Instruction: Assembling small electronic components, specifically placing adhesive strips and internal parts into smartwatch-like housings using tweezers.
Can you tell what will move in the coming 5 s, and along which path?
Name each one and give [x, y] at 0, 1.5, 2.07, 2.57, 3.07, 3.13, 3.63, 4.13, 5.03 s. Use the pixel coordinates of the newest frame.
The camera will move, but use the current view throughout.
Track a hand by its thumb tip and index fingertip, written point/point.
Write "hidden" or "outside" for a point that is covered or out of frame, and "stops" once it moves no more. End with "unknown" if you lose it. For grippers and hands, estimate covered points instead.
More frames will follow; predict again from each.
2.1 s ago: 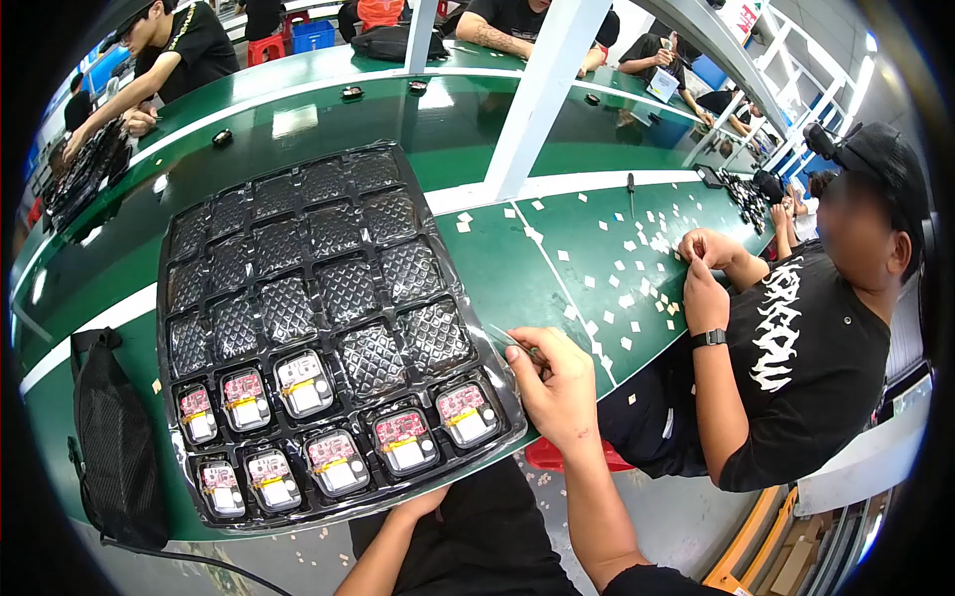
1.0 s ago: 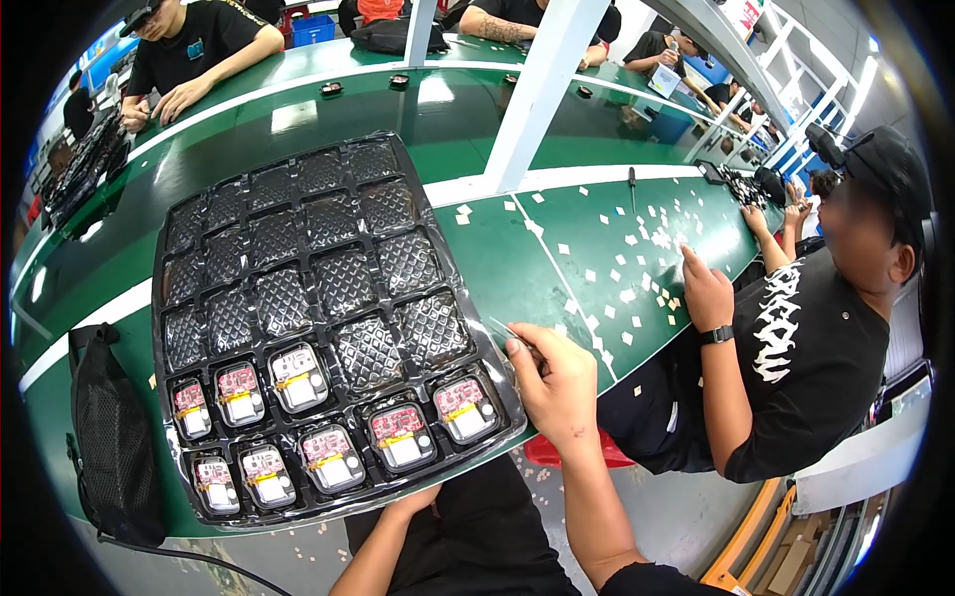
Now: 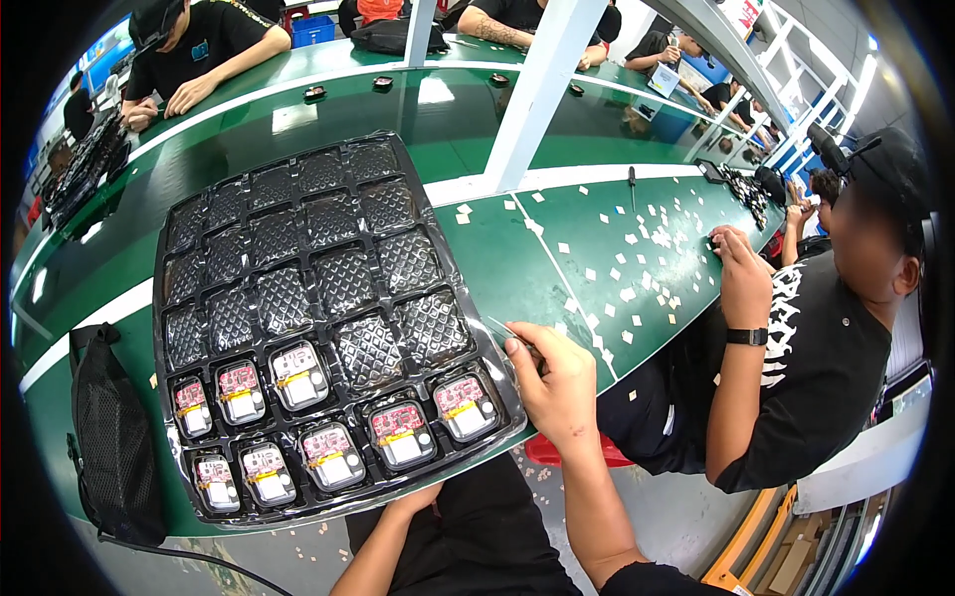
metal tweezers: [515, 335] [517, 336] [516, 336] [512, 328] [529, 316] [528, 316] [520, 320] [520, 320] [544, 359]
right hand: [511, 342]/[514, 326] [512, 344]/[515, 326] [513, 343]/[514, 327] [516, 341]/[517, 326] [537, 332]/[538, 309] [536, 332]/[535, 310] [531, 335]/[530, 314] [531, 336]/[529, 315] [552, 372]/[555, 353]

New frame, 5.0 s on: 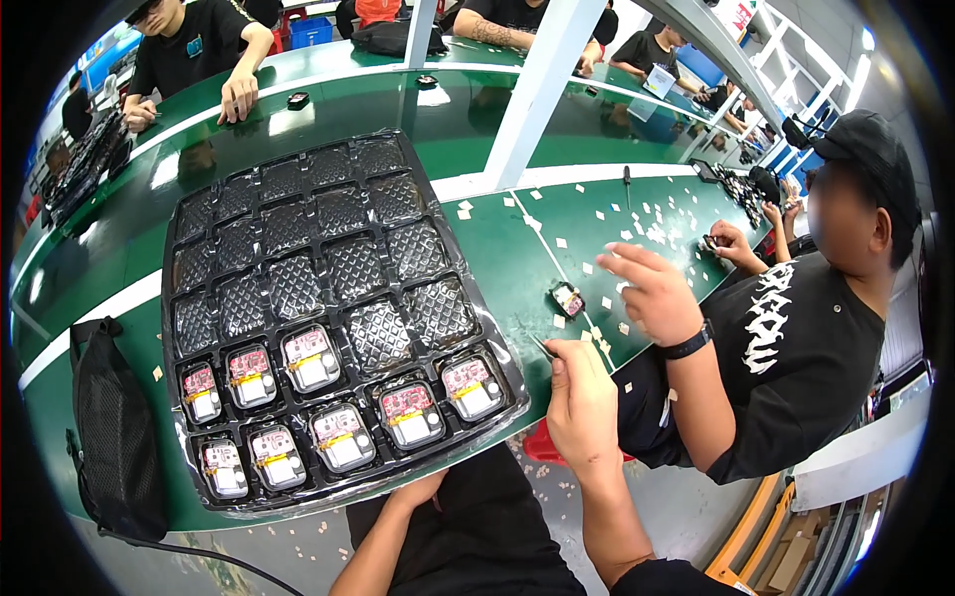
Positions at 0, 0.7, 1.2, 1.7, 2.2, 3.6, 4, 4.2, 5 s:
metal tweezers: [543, 349] [560, 422] [501, 544] [449, 521] [443, 518] [443, 518] [440, 516] [439, 517] [491, 528]
smartwatch housing with red circuit board: [567, 298] [567, 453] [441, 541] [420, 536] [420, 533] [424, 531] [422, 530] [422, 531] [441, 551]
left hand: [451, 461]/[446, 443] [471, 510]/[473, 493] [444, 580]/[431, 511] [427, 571]/[410, 507] [431, 569]/[410, 504] [435, 557]/[407, 498] [429, 556]/[405, 494] [427, 556]/[404, 495] [460, 589]/[423, 532]
right hand: [551, 361]/[554, 342] [548, 481]/[589, 416] [452, 576]/[471, 524] [462, 531]/[453, 508] [467, 520]/[456, 510] [465, 521]/[455, 508] [467, 520]/[456, 508] [468, 521]/[454, 509] [487, 543]/[478, 519]

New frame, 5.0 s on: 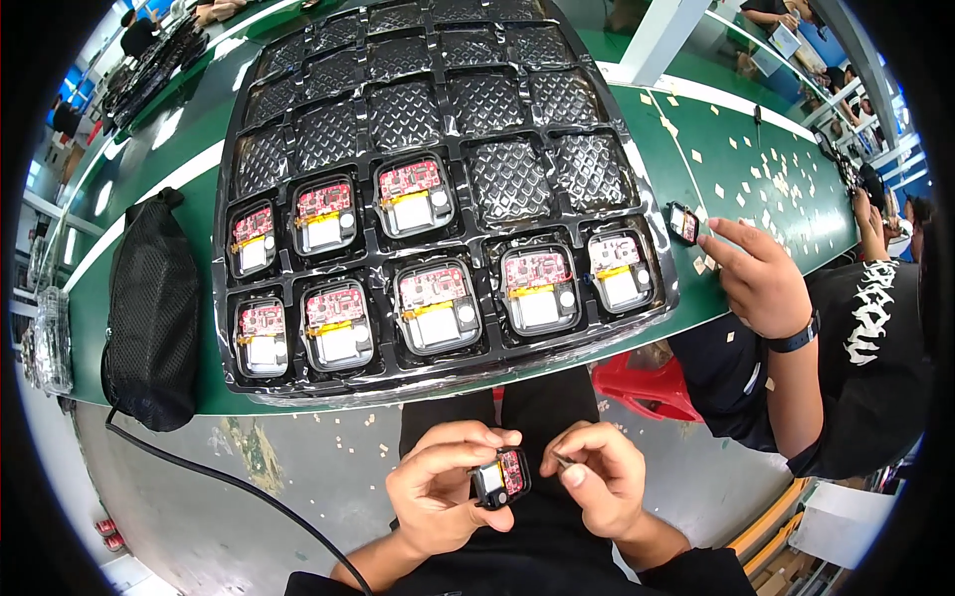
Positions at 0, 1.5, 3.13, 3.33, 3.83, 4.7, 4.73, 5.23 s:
metal tweezers: [564, 460] [744, 233] [710, 268] [712, 267] [768, 336] [769, 354] [768, 352] [673, 242]
smartwatch housing with red circuit board: [501, 477] [505, 166] stops
left hand: [512, 530]/[491, 451] [484, 516]/[481, 392] [462, 532]/[438, 533] [449, 518]/[438, 534] [443, 513]/[432, 529] [440, 504]/[430, 526] [440, 504]/[430, 526] [519, 506]/[489, 528]
right hand: [554, 477]/[553, 446] [712, 202]/[714, 190] [677, 236]/[701, 209] [688, 235]/[707, 213] [732, 336]/[757, 255] [720, 369]/[727, 397] [718, 365]/[727, 393] [661, 240]/[693, 195]

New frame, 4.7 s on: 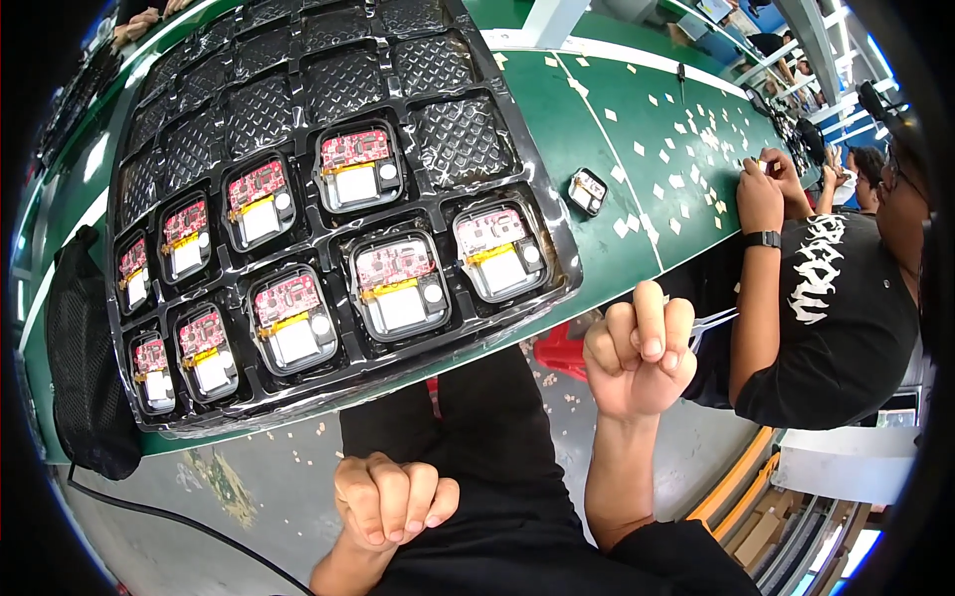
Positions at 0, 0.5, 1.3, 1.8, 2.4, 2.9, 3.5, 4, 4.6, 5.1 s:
metal tweezers: [713, 320] [594, 209] [534, 439] [478, 441] [460, 427] [452, 435] [458, 436] [456, 437] [497, 443] [616, 288]
smartwatch housing with red circuit board: [586, 191] [595, 191] [469, 465] [424, 461] [425, 449] [429, 454] [434, 455] [436, 458] [442, 488] [559, 295]
left hand: [373, 520]/[374, 540] [460, 510]/[433, 536] [494, 484]/[472, 470] [437, 514]/[399, 418] [440, 494]/[400, 407] [445, 498]/[405, 416] [448, 502]/[409, 415] [450, 503]/[412, 418] [460, 533]/[419, 463] [511, 461]/[509, 426]
right hand: [656, 339]/[670, 368] [579, 209]/[613, 157] [473, 502]/[494, 449] [472, 451]/[473, 419] [480, 433]/[483, 416] [469, 443]/[472, 426] [473, 445]/[474, 428] [468, 444]/[472, 428] [480, 455]/[485, 439] [565, 302]/[584, 229]

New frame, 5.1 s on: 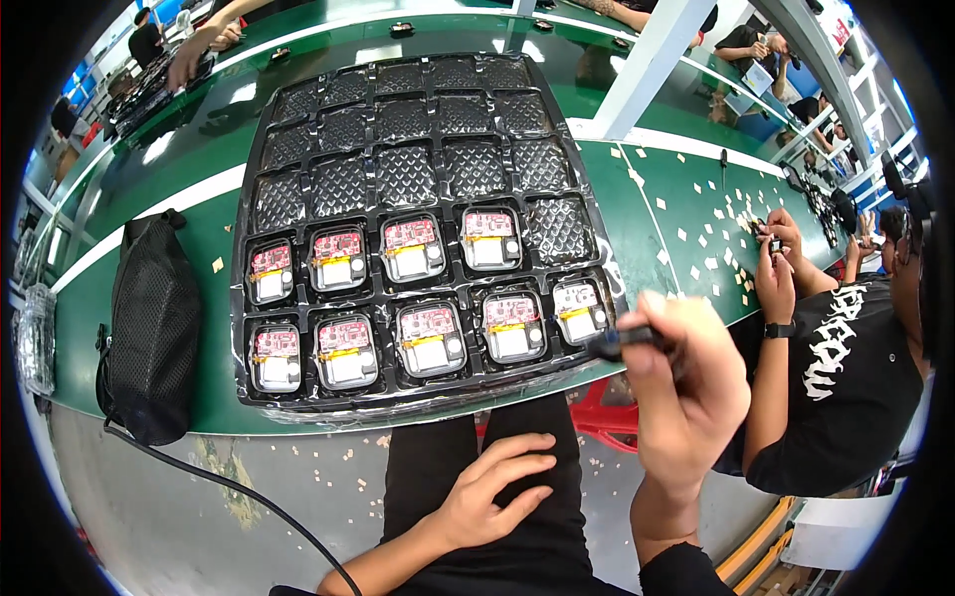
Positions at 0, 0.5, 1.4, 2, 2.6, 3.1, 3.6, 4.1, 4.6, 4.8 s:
metal tweezers: [654, 341] [587, 223] [680, 321] [662, 302] [662, 300] [645, 275] [633, 275] [631, 279] [633, 281] [641, 281]
smartwatch housing with red circuit board: [615, 344] [567, 235] [553, 238] stops
left hand: [547, 491]/[553, 457] [506, 446]/[509, 423] [497, 436]/[501, 422] [491, 433]/[495, 418] [489, 431]/[494, 416] [483, 428]/[487, 417] [488, 430]/[493, 421] stops
right hand: [617, 351]/[637, 300] [569, 227]/[573, 210] [664, 317]/[672, 308] [659, 310]/[667, 307] [662, 310]/[669, 308] [628, 275]/[633, 279] [608, 272]/[606, 257] [603, 275]/[603, 270] [604, 276]/[604, 269] [609, 276]/[612, 266]

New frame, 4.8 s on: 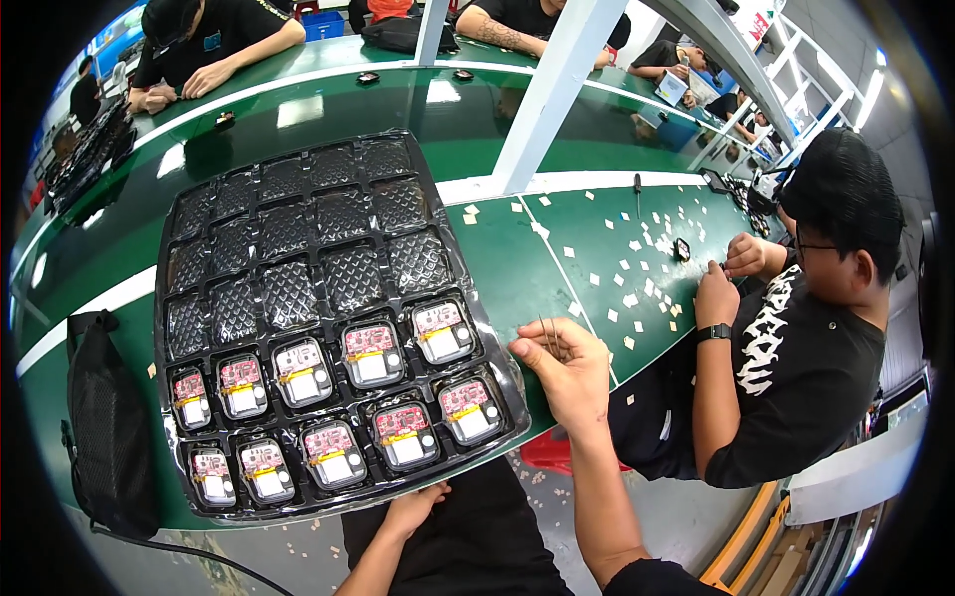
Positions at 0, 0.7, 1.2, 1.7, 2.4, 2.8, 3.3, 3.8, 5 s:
metal tweezers: [552, 338] [540, 341] [530, 350] [609, 341] [478, 537] [448, 524] [447, 525] [451, 527] [492, 507]
smartwatch housing with red circuit board: hidden hidden [597, 318] [592, 326] [432, 542] [424, 540] [426, 539] [426, 540] [162, 425]
left hand: [441, 486]/[444, 476] [438, 483]/[441, 474] [437, 481]/[440, 473] [441, 487]/[443, 476] [445, 577]/[425, 511] [440, 578]/[410, 511] [445, 575]/[419, 506] [439, 576]/[417, 507] [203, 447]/[142, 424]
right hand: [518, 339]/[521, 328] [518, 336]/[523, 337] [509, 349]/[508, 337] [586, 338]/[608, 325] [455, 592]/[474, 520] [462, 532]/[462, 515] [462, 532]/[462, 512] [463, 532]/[463, 515] [486, 509]/[491, 495]

